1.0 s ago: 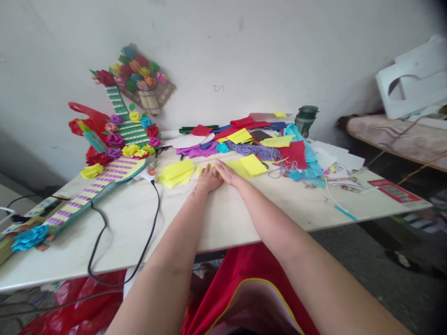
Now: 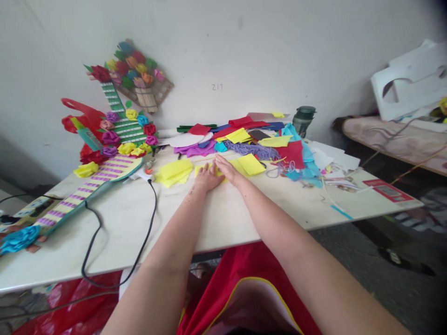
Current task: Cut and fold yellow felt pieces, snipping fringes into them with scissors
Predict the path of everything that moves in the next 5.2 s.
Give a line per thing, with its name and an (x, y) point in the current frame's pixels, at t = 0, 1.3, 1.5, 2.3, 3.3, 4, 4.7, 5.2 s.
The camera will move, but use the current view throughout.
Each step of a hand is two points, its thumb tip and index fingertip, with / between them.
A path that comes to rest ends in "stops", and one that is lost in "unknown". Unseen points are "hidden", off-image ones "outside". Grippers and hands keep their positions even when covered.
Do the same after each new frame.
left hand: (224, 175)/(215, 162) (193, 164)/(191, 165) (198, 172)/(190, 174) (204, 171)/(203, 171) (212, 170)/(212, 166) (214, 171)/(214, 168) (216, 174)/(212, 166) (210, 175)/(209, 164)
right hand: (215, 161)/(213, 153) (207, 176)/(211, 168) (207, 176)/(211, 168) (208, 176)/(211, 168) (212, 179)/(212, 168) (214, 180)/(213, 162) (218, 174)/(211, 166) (212, 176)/(211, 169)

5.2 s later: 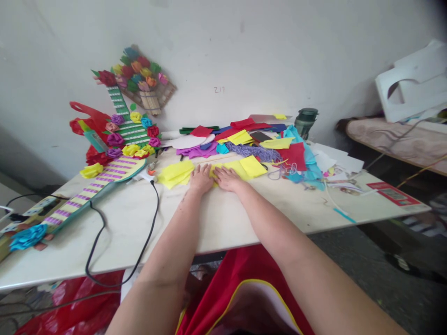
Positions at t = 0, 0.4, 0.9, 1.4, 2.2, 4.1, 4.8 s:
left hand: (211, 177)/(211, 165) (206, 178)/(207, 171) (206, 177)/(212, 176) (213, 180)/(214, 179) (215, 176)/(214, 177) (222, 167)/(219, 168) (219, 169)/(219, 167)
right hand: (214, 177)/(213, 170) (214, 178)/(213, 171) (214, 178)/(213, 170) (218, 179)/(214, 170) (222, 182)/(216, 168) (218, 173)/(216, 164) (224, 165)/(221, 156)

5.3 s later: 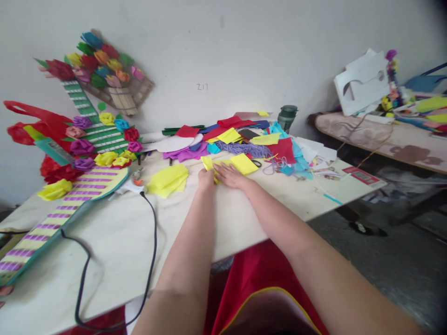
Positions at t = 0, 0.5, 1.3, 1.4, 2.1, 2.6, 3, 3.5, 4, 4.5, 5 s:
black-handled scissors: (256, 163) (256, 163) (253, 160) (253, 160) (249, 160) (249, 160) (250, 156) (251, 150) (239, 150) (232, 146) (237, 150)
right hand: (214, 176)/(213, 167) (215, 173)/(212, 162) (256, 162)/(255, 160) (257, 164)/(255, 162) (252, 163)/(252, 160) (252, 164)/(252, 160) unknown

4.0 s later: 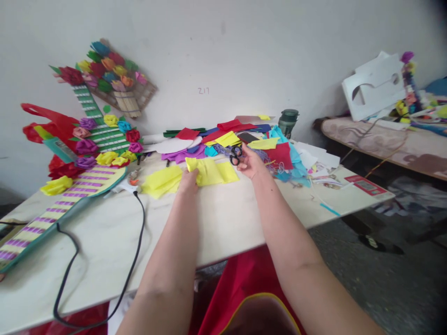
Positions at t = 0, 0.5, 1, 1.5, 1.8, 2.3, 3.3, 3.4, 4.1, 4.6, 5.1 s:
folded yellow felt strip: (212, 172) (208, 172) (209, 172) (209, 172) (208, 170) (206, 168) (203, 164) stops
black-handled scissors: (233, 153) (225, 149) (231, 153) (229, 165) (231, 166) (227, 155) (227, 174) (225, 174) (220, 171) stops
left hand: (201, 167)/(199, 165) (201, 166)/(198, 165) (200, 165)/(198, 164) (200, 167)/(198, 165) (199, 166)/(197, 165) (198, 165)/(197, 163) (197, 162)/(192, 158) stops
right hand: (242, 143)/(238, 154) (225, 150)/(222, 152) (222, 163)/(221, 154) (234, 172)/(234, 167) (233, 167)/(232, 163) (227, 161)/(229, 156) (219, 176)/(227, 181) (218, 175)/(225, 181) (216, 172)/(220, 179) stops

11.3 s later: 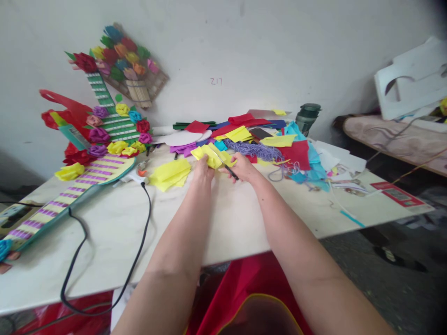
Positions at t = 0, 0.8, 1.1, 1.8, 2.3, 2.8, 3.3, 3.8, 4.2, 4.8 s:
right hand: (218, 170)/(230, 161) (222, 163)/(228, 170) (221, 163)/(228, 170) (220, 163)/(227, 169) (223, 163)/(227, 169) (220, 163)/(227, 169) (219, 163)/(225, 167) stops

